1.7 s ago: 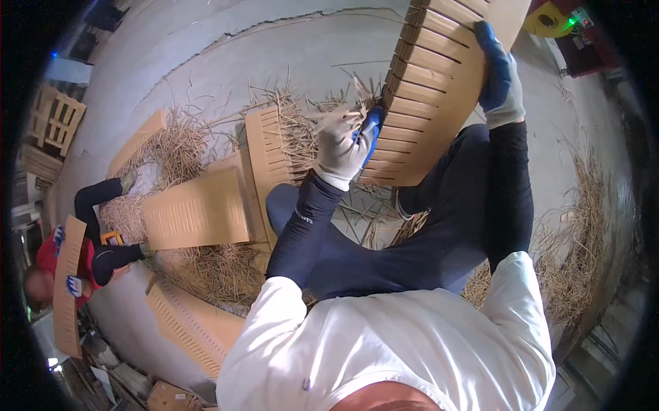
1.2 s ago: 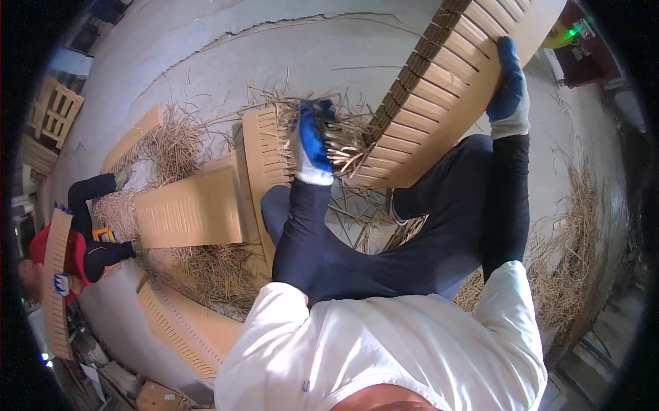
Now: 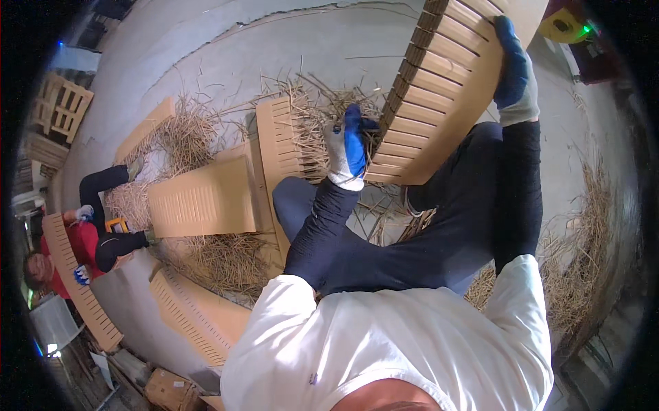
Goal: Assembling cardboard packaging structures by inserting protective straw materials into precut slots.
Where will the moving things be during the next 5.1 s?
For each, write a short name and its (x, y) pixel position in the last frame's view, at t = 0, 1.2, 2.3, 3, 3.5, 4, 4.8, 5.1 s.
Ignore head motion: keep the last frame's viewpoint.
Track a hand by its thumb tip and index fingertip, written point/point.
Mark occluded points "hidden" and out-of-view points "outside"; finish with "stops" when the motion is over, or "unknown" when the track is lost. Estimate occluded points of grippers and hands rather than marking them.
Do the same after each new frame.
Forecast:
stack of curved slotted cardboard: (458, 72) (437, 59) (444, 46) (462, 40) (467, 37) (466, 34) (490, 41) (480, 46)
bunch of thin cardboard strips: hidden (342, 86) (332, 95) (345, 88) (368, 72) (348, 58) hidden hidden
left hand: (351, 103)/(368, 119) (393, 122)/(376, 109) (353, 89)/(357, 93) (371, 88)/(373, 84) (380, 86)/(374, 88) (350, 68)/(345, 78) (419, 124)/(420, 97) (398, 101)/(393, 101)
right hand: (519, 30)/(495, 18) (452, 72)/(434, 68) (456, 75)/(449, 63) (480, 74)/(465, 60) (466, 71)/(473, 58) (479, 64)/(474, 52) (510, 60)/(483, 49) (497, 58)/(482, 50)

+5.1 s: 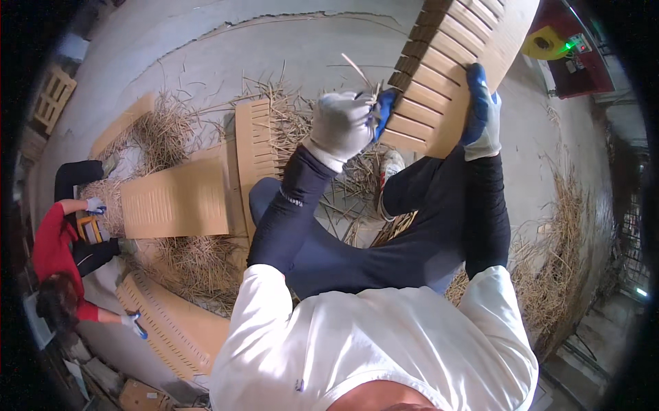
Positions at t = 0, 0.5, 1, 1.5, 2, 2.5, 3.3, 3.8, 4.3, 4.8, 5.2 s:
stack of curved slotted cardboard: (463, 57) (471, 55) (481, 58) (460, 38) (461, 44) (463, 37) (442, 24) (445, 24) (427, 45) (280, 9) (158, 67)
bunch of thin cardboard strips: (369, 92) (315, 83) hidden hidden hidden hidden hidden hidden hidden hidden hidden
left hand: (383, 102)/(379, 102) (330, 77)/(329, 77) (362, 100)/(366, 98) (373, 113)/(375, 102) (310, 84)/(314, 83) (357, 78)/(332, 46) (383, 12)/(359, 10) (302, 28)/(307, 26) (256, 265)/(254, 269) (232, 311)/(233, 312) (204, 264)/(202, 256)
right hand: (478, 68)/(464, 61) (494, 72)/(473, 59) (503, 79)/(474, 60) (472, 74)/(460, 64) (474, 78)/(463, 65) (462, 71)/(463, 62) (438, 77)/(448, 64) (442, 78)/(450, 63) (448, 55)/(440, 46) outside (215, 70)/(207, 53)

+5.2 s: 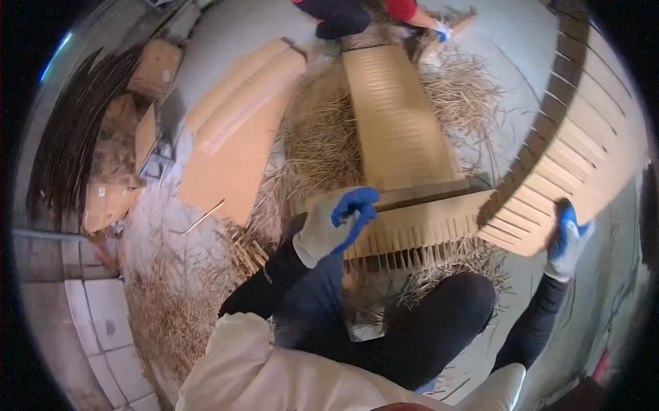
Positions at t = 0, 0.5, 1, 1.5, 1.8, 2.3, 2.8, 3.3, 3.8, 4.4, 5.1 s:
stack of curved slotted cardboard: (577, 139) (409, 92) (307, 116) (418, 48) outside outside hidden hidden hidden hidden (72, 113)
left hand: (369, 210)/(372, 196) (325, 140)/(320, 100) (307, 145)/(301, 127) (381, 225)/(363, 194) (448, 365)/(437, 328) unknown
right hand: (570, 218)/(579, 197) (451, 164)/(457, 132) (377, 191)/(381, 161) (505, 165)/(498, 128) (631, 249)/(617, 180) unknown

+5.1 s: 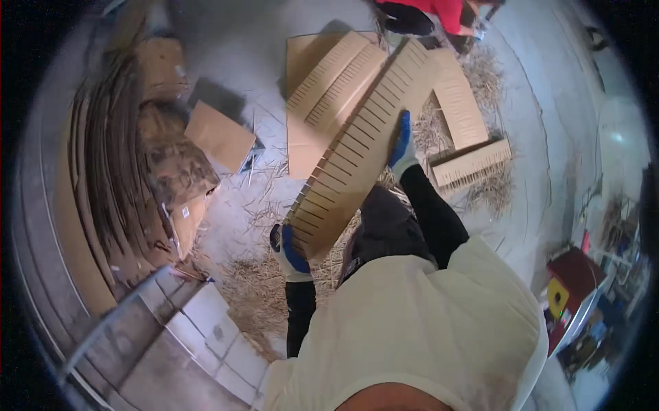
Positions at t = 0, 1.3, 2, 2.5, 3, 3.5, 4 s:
stack of curved slotted cardboard: (355, 149) (295, 61) (278, 29) (310, 66) stops
left hand: (288, 228)/(283, 222) (239, 22)/(259, 22) outside (322, 42)/(325, 50) (328, 50)/(328, 54) stops
right hand: (409, 115)/(394, 106) (355, 119)/(347, 104) (283, 91)/(298, 99) (277, 114)/(282, 119) (279, 115)/(284, 120) (281, 113)/(285, 119) (284, 111)/(286, 117)

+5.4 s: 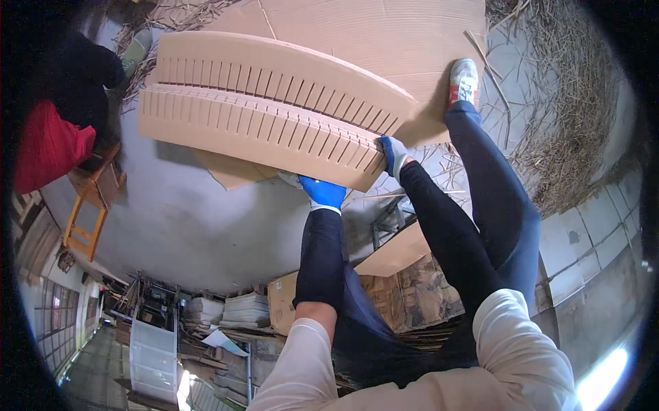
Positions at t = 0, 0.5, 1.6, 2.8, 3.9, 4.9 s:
left hand: (302, 163)/(320, 144) (261, 170)/(283, 147) (193, 156)/(211, 125) (240, 179)/(273, 160) (407, 132)/(420, 146) unknown
right hand: (375, 142)/(371, 145) (416, 135)/(414, 142) (222, 128)/(236, 82) (426, 87)/(436, 73) unknown

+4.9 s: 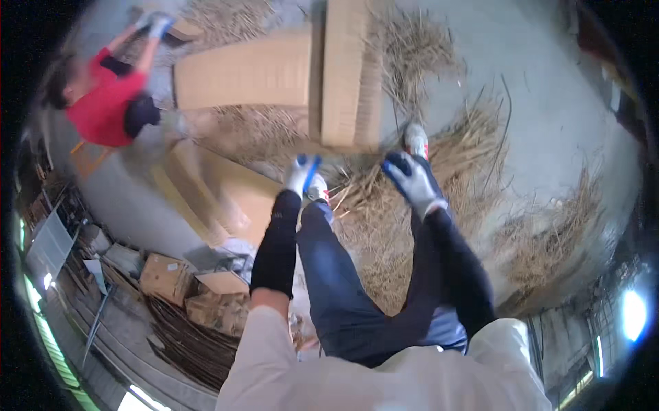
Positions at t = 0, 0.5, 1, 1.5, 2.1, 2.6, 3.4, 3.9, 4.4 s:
slotted cardboard stack with protruding strips: (348, 67) (350, 80) (349, 74) (359, 68) (363, 78) (361, 86) (341, 68) (330, 90) (362, 69)
left hand: (318, 155)/(308, 156) (343, 105)/(324, 103) (339, 102)/(318, 99) (364, 101)/(347, 102) (368, 101)/(354, 102) (359, 100)/(362, 96) (363, 106)/(346, 91) (358, 128)/(340, 114) (379, 117)/(365, 103)
right hand: (396, 164)/(397, 156) (437, 114)/(435, 111) (387, 105)/(382, 104) (385, 95)/(394, 86) (382, 105)/(381, 104) (379, 108)/(381, 105) (422, 114)/(423, 104) (390, 124)/(390, 110) (416, 96)/(414, 93)

